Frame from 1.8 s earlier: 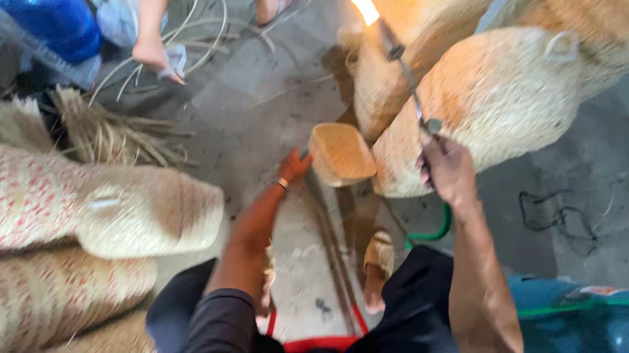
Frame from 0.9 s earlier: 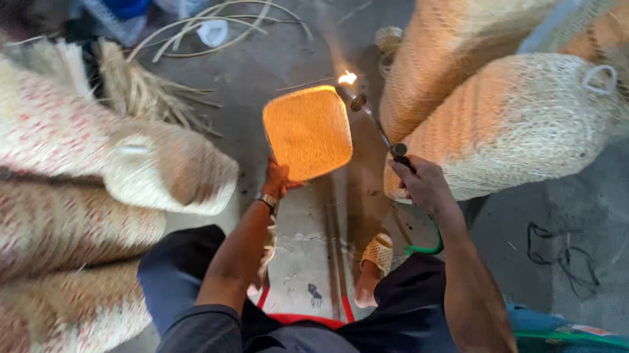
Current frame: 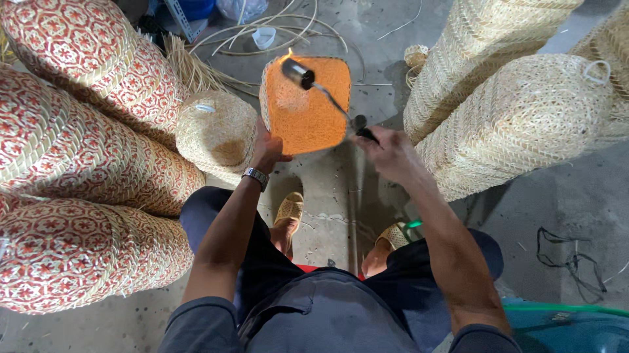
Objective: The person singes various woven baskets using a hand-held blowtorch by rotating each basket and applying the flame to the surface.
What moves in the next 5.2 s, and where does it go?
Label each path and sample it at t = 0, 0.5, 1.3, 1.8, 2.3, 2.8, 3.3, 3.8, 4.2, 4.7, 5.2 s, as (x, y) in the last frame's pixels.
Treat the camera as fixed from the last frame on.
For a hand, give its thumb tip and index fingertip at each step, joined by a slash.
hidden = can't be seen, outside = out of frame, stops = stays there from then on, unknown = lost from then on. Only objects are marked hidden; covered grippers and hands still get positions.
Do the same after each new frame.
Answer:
gas blowtorch: (332, 102) (374, 106) (366, 128) (378, 96) (408, 74) (386, 80) (319, 136) (358, 111) (359, 119) (346, 142) (336, 126)
plain woven basket: (306, 105) (301, 106) (292, 93) (318, 117) (349, 141) (333, 141) (309, 113) (295, 111) (290, 105) (268, 88) (286, 96)
left hand: (279, 141)/(270, 114) (280, 140)/(267, 116) (280, 141)/(259, 121) (318, 170)/(319, 162) (308, 174)/(294, 162) (297, 170)/(302, 163) (289, 156)/(287, 147) (279, 152)/(270, 140) (277, 151)/(263, 138) (264, 147)/(241, 129) (277, 152)/(259, 133)
right hand: (361, 139)/(369, 142) (387, 142)/(397, 154) (378, 163)/(383, 163) (372, 148)/(385, 160) (400, 130)/(405, 137) (387, 131)/(393, 137) (343, 164)/(351, 160) (371, 145)/(379, 147) (373, 156)/(383, 161) (368, 170)/(375, 170) (345, 158)/(359, 166)

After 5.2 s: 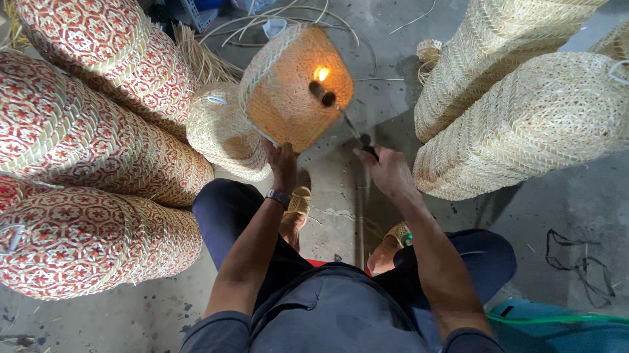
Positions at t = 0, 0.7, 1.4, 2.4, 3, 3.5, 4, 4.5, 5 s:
gas blowtorch: (347, 120) (340, 156) (361, 141) (357, 131) (408, 99) (399, 121) (425, 130) (390, 125) (381, 120)
plain woven basket: (296, 88) (282, 81) (276, 87) (316, 114) (343, 149) (340, 185) (326, 136) (288, 104) (279, 89)
left hand: (286, 145)/(268, 126) (275, 139)/(249, 121) (274, 138)/(260, 130) (294, 150)/(294, 139) (300, 150)/(299, 155) (351, 197)/(347, 183) (303, 137)/(307, 131) (254, 85)/(256, 93) (225, 74)/(226, 94)
right hand: (356, 153)/(369, 161) (367, 182)/(374, 182) (378, 181)/(382, 180) (363, 160)/(374, 163) (398, 150)/(414, 165) (386, 167)/(397, 175) (429, 173)/(432, 188) (422, 168)/(423, 171) (418, 166)/(425, 172)

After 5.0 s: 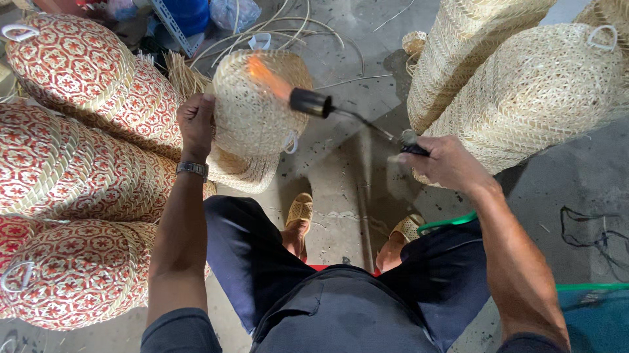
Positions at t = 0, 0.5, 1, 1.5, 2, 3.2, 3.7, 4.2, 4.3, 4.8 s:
gas blowtorch: (362, 121) (346, 102) (370, 107) (372, 124) (371, 124) (338, 129) (339, 141) (357, 122) (350, 113) (362, 123)
plain woven basket: (261, 103) (262, 110) (244, 105) (241, 93) (246, 100) (267, 110) (252, 107) (252, 104) (255, 103) (247, 95)
left hand: (208, 96)/(211, 114) (207, 97)/(207, 118) (184, 105)/(195, 107) (190, 114)/(210, 100) (195, 120)/(214, 109) (239, 126)/(250, 138) (233, 126)/(244, 115) (227, 130)/(236, 116) (226, 131)/(236, 117) (215, 130)/(226, 117)
right hand: (403, 161)/(412, 165) (392, 141)/(407, 143) (404, 149)/(418, 155) (405, 161)/(414, 168) (403, 162)/(412, 171) (368, 163)/(380, 157) (369, 177)/(383, 171) (381, 160)/(390, 159) (381, 154)/(394, 154) (389, 166)/(396, 169)

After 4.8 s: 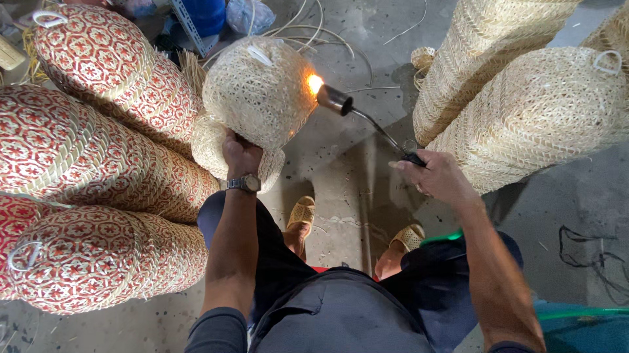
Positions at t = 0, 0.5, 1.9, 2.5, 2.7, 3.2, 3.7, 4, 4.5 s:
gas blowtorch: (374, 125) (369, 135) (365, 144) (384, 104) (393, 104) (372, 112) (379, 153) (398, 114) (379, 143)
plain woven basket: (260, 91) (259, 78) (273, 99) (284, 102) (280, 99) (278, 101) (281, 108) (309, 125) (299, 136)
left hand: (227, 124)/(238, 111) (213, 106)/(230, 95) (251, 103)/(260, 99) (241, 108)/(252, 106) (234, 110)/(246, 105) (248, 114)/(261, 106) (252, 121)/(257, 113) (269, 113)/(274, 125) (249, 115)/(288, 117)
right hand: (398, 168)/(405, 172) (406, 174)/(416, 182) (397, 169)/(411, 167) (412, 142)/(416, 144) (421, 145)/(424, 145) (402, 154)/(399, 155) (405, 179)/(419, 188) (417, 147)/(441, 160) (410, 168)/(424, 168)

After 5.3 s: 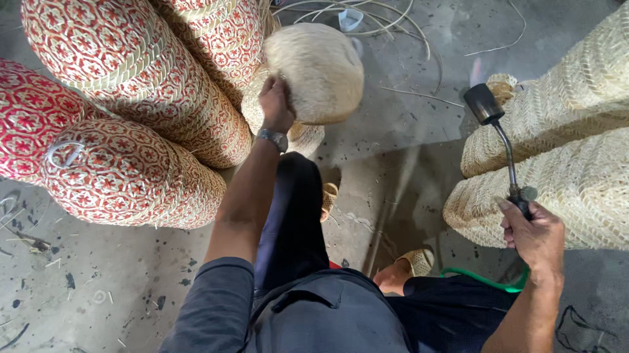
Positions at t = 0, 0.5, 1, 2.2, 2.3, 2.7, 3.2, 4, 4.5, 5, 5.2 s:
gas blowtorch: (506, 147) (484, 142) (521, 96) (521, 151) (529, 139) outside outside outside outside outside outside
plain woven basket: (314, 74) (278, 85) (279, 79) (287, 85) stops
stack of plain woven baskets: (555, 196) (555, 196) (555, 196) (555, 196) (555, 196) (555, 196) (567, 204) (517, 164) (402, 154) (397, 136) (390, 139)
left hand: (281, 80)/(282, 73) (252, 113)/(248, 111) (296, 77)/(266, 45) (317, 71)/(297, 43) (349, 96)/(342, 68) (444, 197)/(456, 182) outside (546, 99)/(554, 91) (369, 114)/(348, 97) (421, 178)/(418, 152) (456, 218)/(468, 203)
right hand: (502, 201)/(505, 220) (486, 195)/(491, 211) (510, 140)/(511, 158) (505, 152)/(508, 166) (509, 149)/(513, 165) (583, 176)/(578, 194) outside outside outside/(627, 243) (620, 214)/(627, 221) (619, 213)/(625, 221)

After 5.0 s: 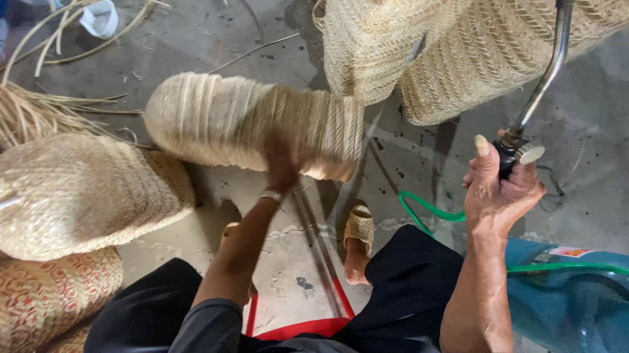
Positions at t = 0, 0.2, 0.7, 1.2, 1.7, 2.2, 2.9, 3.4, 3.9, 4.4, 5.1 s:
gas blowtorch: (548, 76) (543, 77) (522, 93) (494, 82) (373, 100) (334, 122) (365, 137) (296, 226) (293, 220) (303, 193) (305, 205)
stack of plain woven baskets: (255, 126) (247, 139) (242, 135) (246, 142) (233, 143) (242, 158) (197, 319) stops
plain woven basket: hidden hidden hidden hidden (254, 218) (263, 230) (263, 222) (116, 266) (92, 248) (72, 232) (34, 191)
left hand: (305, 157)/(282, 135) (361, 176)/(360, 157) (296, 229)/(296, 223) (292, 221)/(282, 215) (239, 199)/(242, 201) (241, 211)/(245, 220) (252, 257)/(249, 244) outside/(14, 273) outside outside outside
right hand: (481, 140)/(493, 138) (481, 138)/(492, 137) (481, 139)/(484, 148) (458, 144)/(464, 145) (388, 166)/(400, 160) (361, 177)/(376, 170) (402, 195)/(415, 194) (385, 284)/(381, 254) (394, 275)/(392, 240) (398, 255)/(412, 246) (390, 257)/(392, 240)

